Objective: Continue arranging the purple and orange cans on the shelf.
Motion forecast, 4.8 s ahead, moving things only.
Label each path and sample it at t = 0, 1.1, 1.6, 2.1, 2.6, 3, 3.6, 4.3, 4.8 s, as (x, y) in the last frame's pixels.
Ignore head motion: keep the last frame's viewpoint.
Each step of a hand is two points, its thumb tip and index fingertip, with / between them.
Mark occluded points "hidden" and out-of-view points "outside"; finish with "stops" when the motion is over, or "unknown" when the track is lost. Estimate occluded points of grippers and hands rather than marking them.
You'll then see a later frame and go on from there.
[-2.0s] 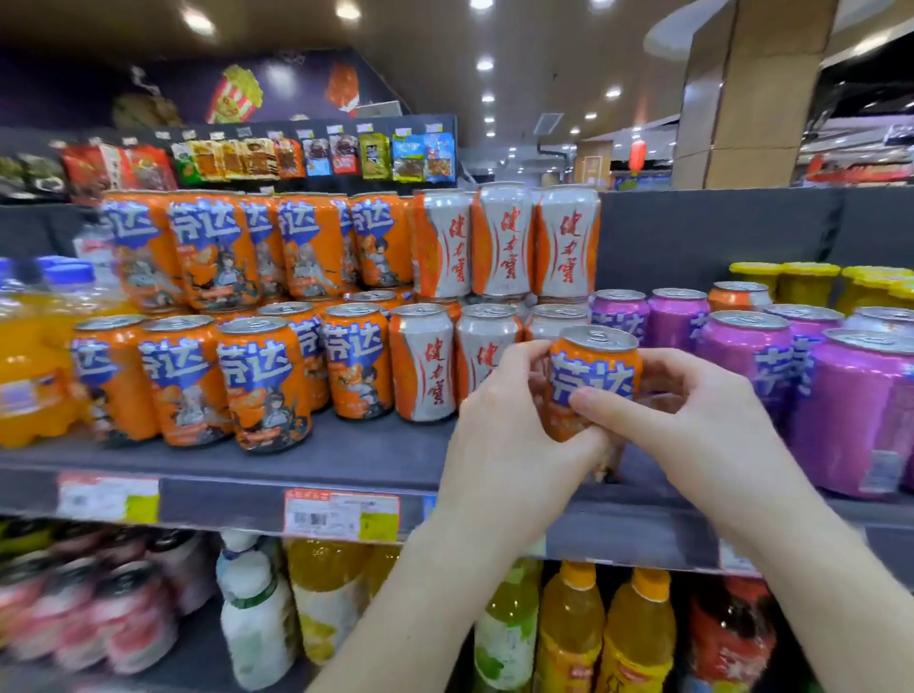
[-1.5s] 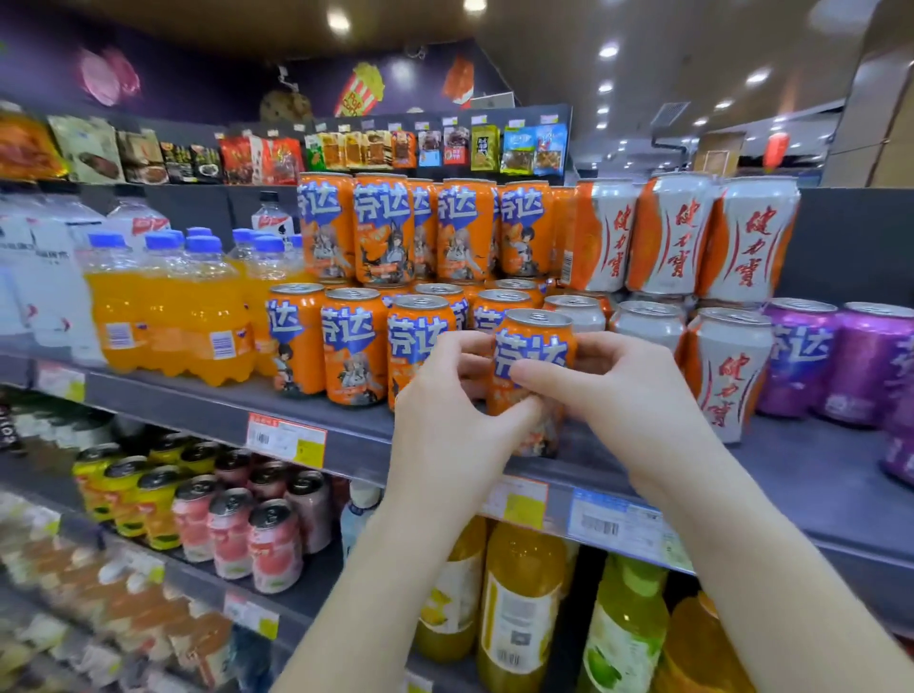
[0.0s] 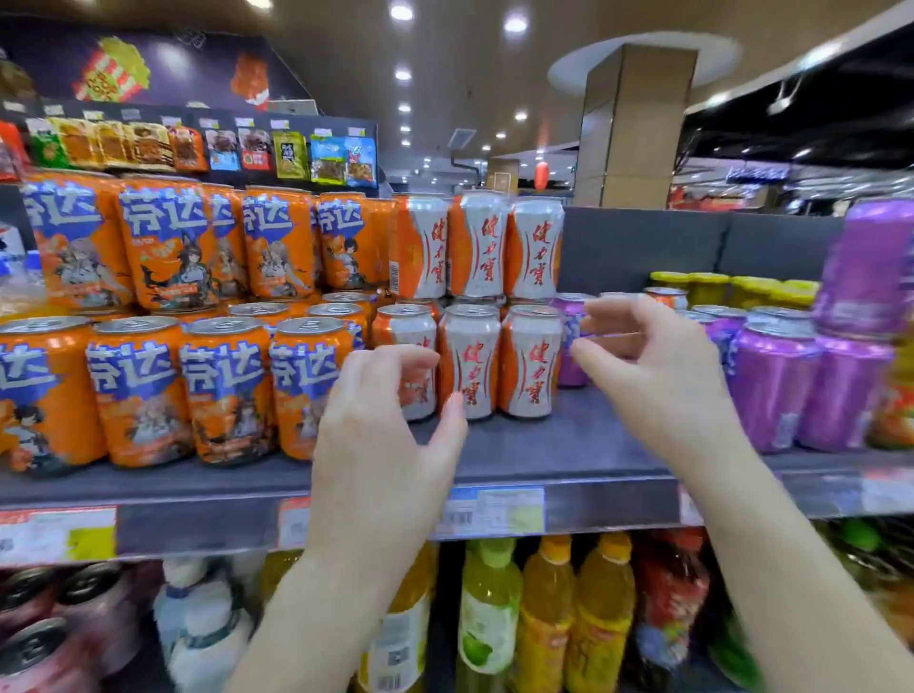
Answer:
purple Fanta can: (868, 269) (883, 259) (803, 299) (665, 371) (670, 381) (672, 381) (658, 387) stops
white and orange Jianlibao can: (778, 313) (778, 313) (778, 313) (778, 313) (786, 322) (785, 320) (702, 229) (456, 377) (456, 388)
left hand: (448, 403)/(430, 369) (713, 383)/(635, 331) (819, 299)/(713, 264) (691, 384)/(634, 327) (703, 393)/(644, 333) (693, 372)/(633, 320) (669, 287)/(621, 261) (472, 418)/(424, 372) (378, 355)/(383, 331)
right hand: (578, 343)/(577, 307) (817, 302)/(876, 272) unknown

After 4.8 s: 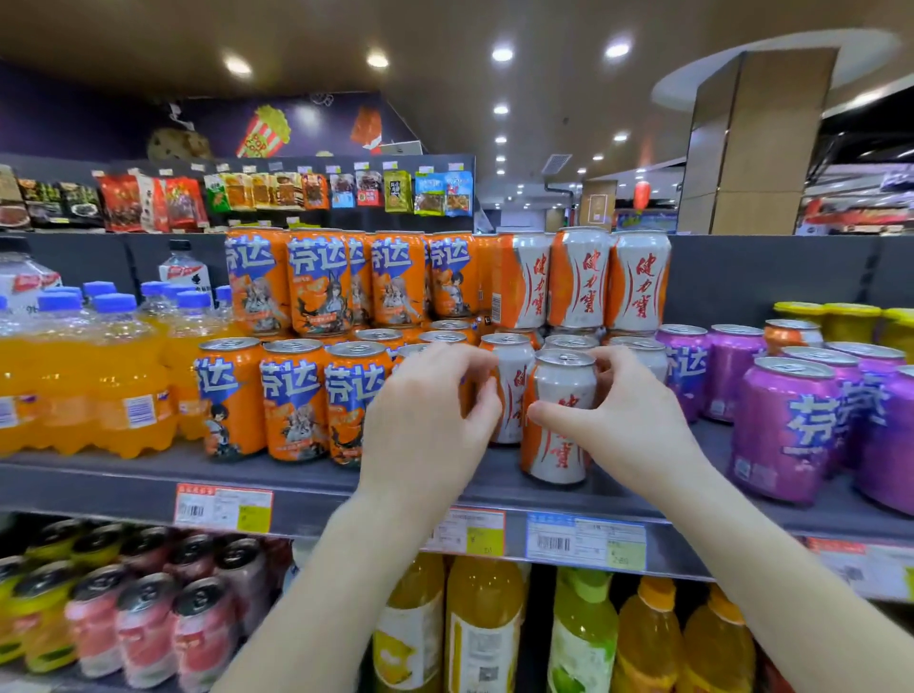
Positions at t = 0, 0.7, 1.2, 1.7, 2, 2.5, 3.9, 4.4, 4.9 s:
white and orange Jianlibao can: (558, 416) (551, 416) (523, 418) (522, 416) (512, 414) (522, 415) stops
left hand: (488, 381)/(493, 359) (526, 362)/(514, 336) (505, 353)/(499, 344) (513, 348)/(504, 342) (520, 341)/(504, 342) (529, 340)/(521, 339) (607, 405)/(602, 326) (857, 408)/(776, 330) (859, 401)/(788, 349)
right hand: (530, 404)/(569, 353) (527, 429)/(571, 375) (505, 429)/(542, 374) (507, 454)/(536, 379) (494, 449)/(534, 373) (504, 444)/(543, 375) (749, 387)/(738, 378) (870, 339)/(862, 322) (869, 366)/(847, 352)

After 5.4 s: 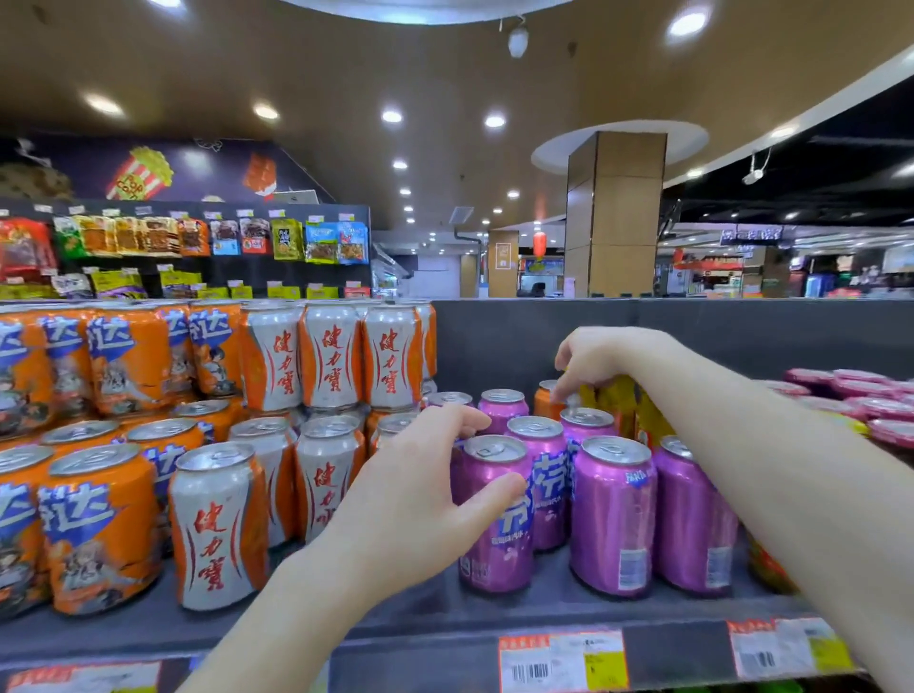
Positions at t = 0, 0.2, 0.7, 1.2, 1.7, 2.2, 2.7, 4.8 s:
white and orange Jianlibao can: (560, 400) (557, 402) (546, 337) (389, 360) (318, 512) (297, 522) stops
left hand: (524, 476)/(498, 408) (518, 460)/(498, 412) (463, 359)/(452, 336) (418, 388)/(388, 329) (163, 478)/(172, 423) (96, 493)/(111, 453) (213, 543)/(191, 455) unknown
right hand: (548, 401)/(562, 381) (548, 423)/(567, 404) (515, 303)/(562, 306) (339, 325)/(407, 274) (260, 499)/(323, 447) (246, 538)/(293, 461) (330, 414)/(360, 363) (479, 497)/(540, 455)

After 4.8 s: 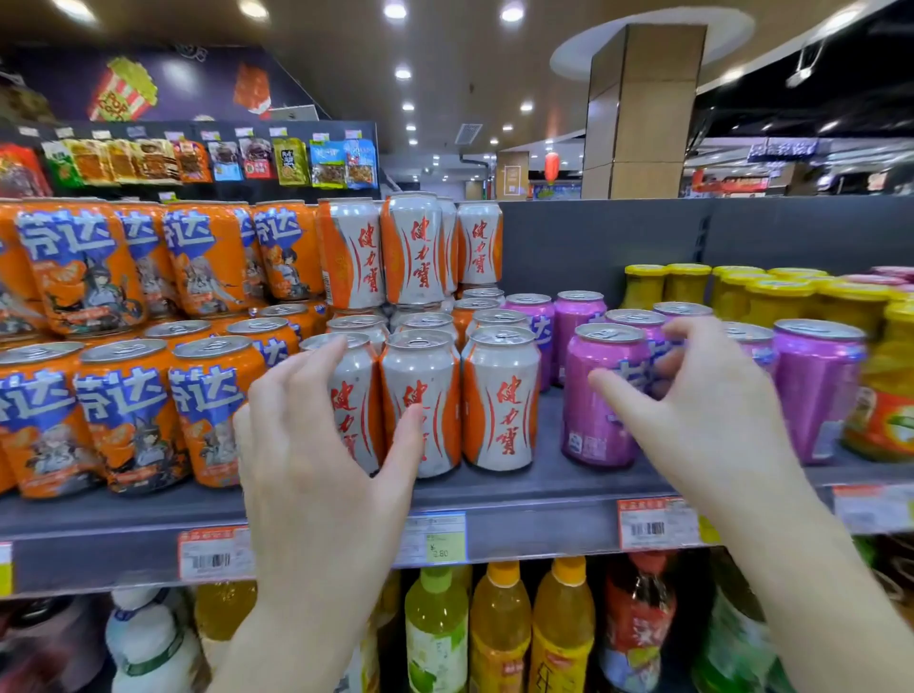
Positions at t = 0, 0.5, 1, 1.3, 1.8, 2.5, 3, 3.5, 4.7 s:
purple Fanta can: (603, 394) (614, 384) (598, 382) (596, 385) (589, 388) (563, 391) (559, 417) stops
purple Fanta can: (743, 350) (743, 350) (715, 392) (708, 400) (688, 396) (675, 396) (691, 398) (676, 402) (656, 397)
purple Fanta can: (813, 389) (813, 389) (813, 389) (813, 389) (813, 389) (813, 389) (796, 386) (727, 392) (732, 392)
purple Fanta can: (638, 337) (638, 337) (638, 337) (638, 337) (638, 337) (638, 337) (638, 337) hidden (610, 325)
right hand: (595, 377)/(653, 337) (651, 418)/(681, 375) (703, 438)/(754, 386) (701, 432)/(742, 397) (671, 445)/(712, 380) (645, 440)/(685, 376) (777, 422)/(857, 361) (734, 413)/(747, 351) (657, 330)/(674, 321)

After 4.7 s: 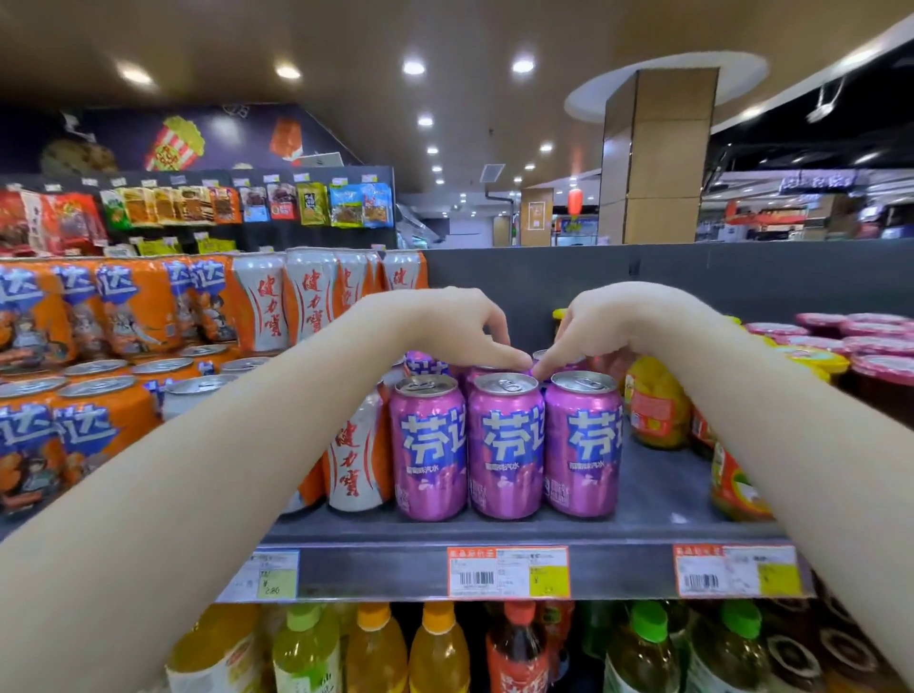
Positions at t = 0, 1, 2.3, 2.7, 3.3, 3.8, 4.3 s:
purple Fanta can: (483, 372) (438, 365) stops
purple Fanta can: (554, 363) (507, 356) (507, 369) stops
purple Fanta can: (481, 350) (481, 350) (508, 347) (569, 352) (572, 375) stops
purple Fanta can: (426, 364) hidden (435, 347) (445, 346) (488, 337) (475, 322) (441, 330)
left hand: (537, 361)/(509, 356) (454, 361)/(472, 334) (431, 356)/(456, 336) (454, 350)/(465, 338) (502, 333)/(507, 313) (492, 312)/(497, 289) (458, 334)/(466, 315)
right hand: (528, 378)/(558, 367) (506, 356)/(494, 330) (482, 345)/(506, 339) (540, 323)/(571, 317) (541, 368)/(567, 355) (490, 324)/(504, 304) (454, 342)/(465, 338)

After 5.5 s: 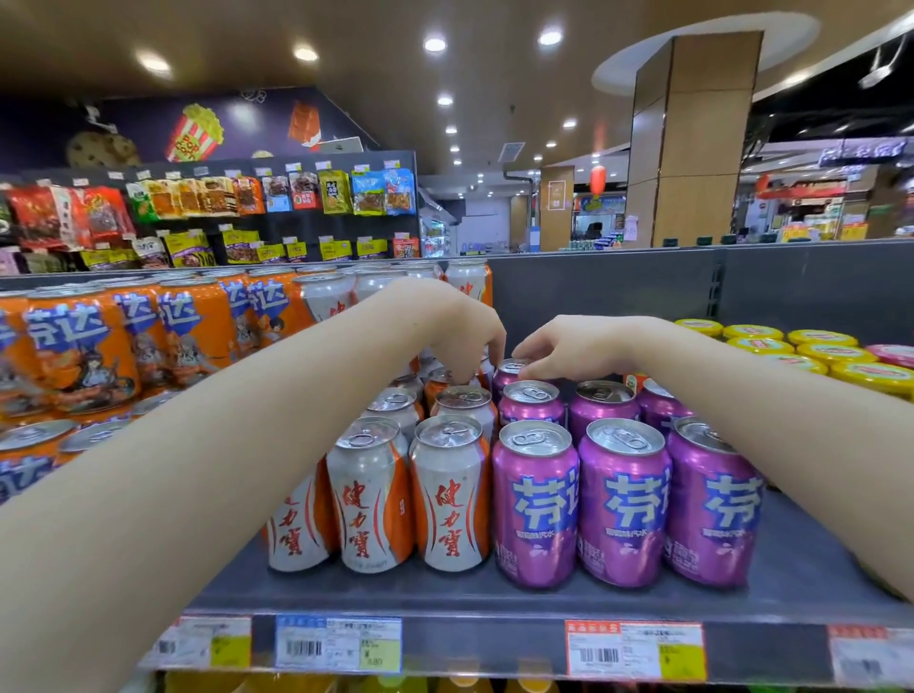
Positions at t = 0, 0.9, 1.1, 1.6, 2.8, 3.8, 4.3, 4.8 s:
left hand: (464, 371)/(500, 353) (471, 378)/(481, 362) (476, 377)/(483, 359) (480, 377)/(487, 352) (324, 328)/(289, 277) (289, 336)/(276, 290) (264, 425)/(276, 382) (65, 542)/(72, 482)
right hand: (518, 371)/(511, 362) (524, 373)/(511, 348) (527, 372)/(511, 349) (523, 355)/(498, 327) (360, 350)/(394, 338) (388, 362)/(412, 334) (400, 429)/(407, 389) (341, 550)/(347, 448)

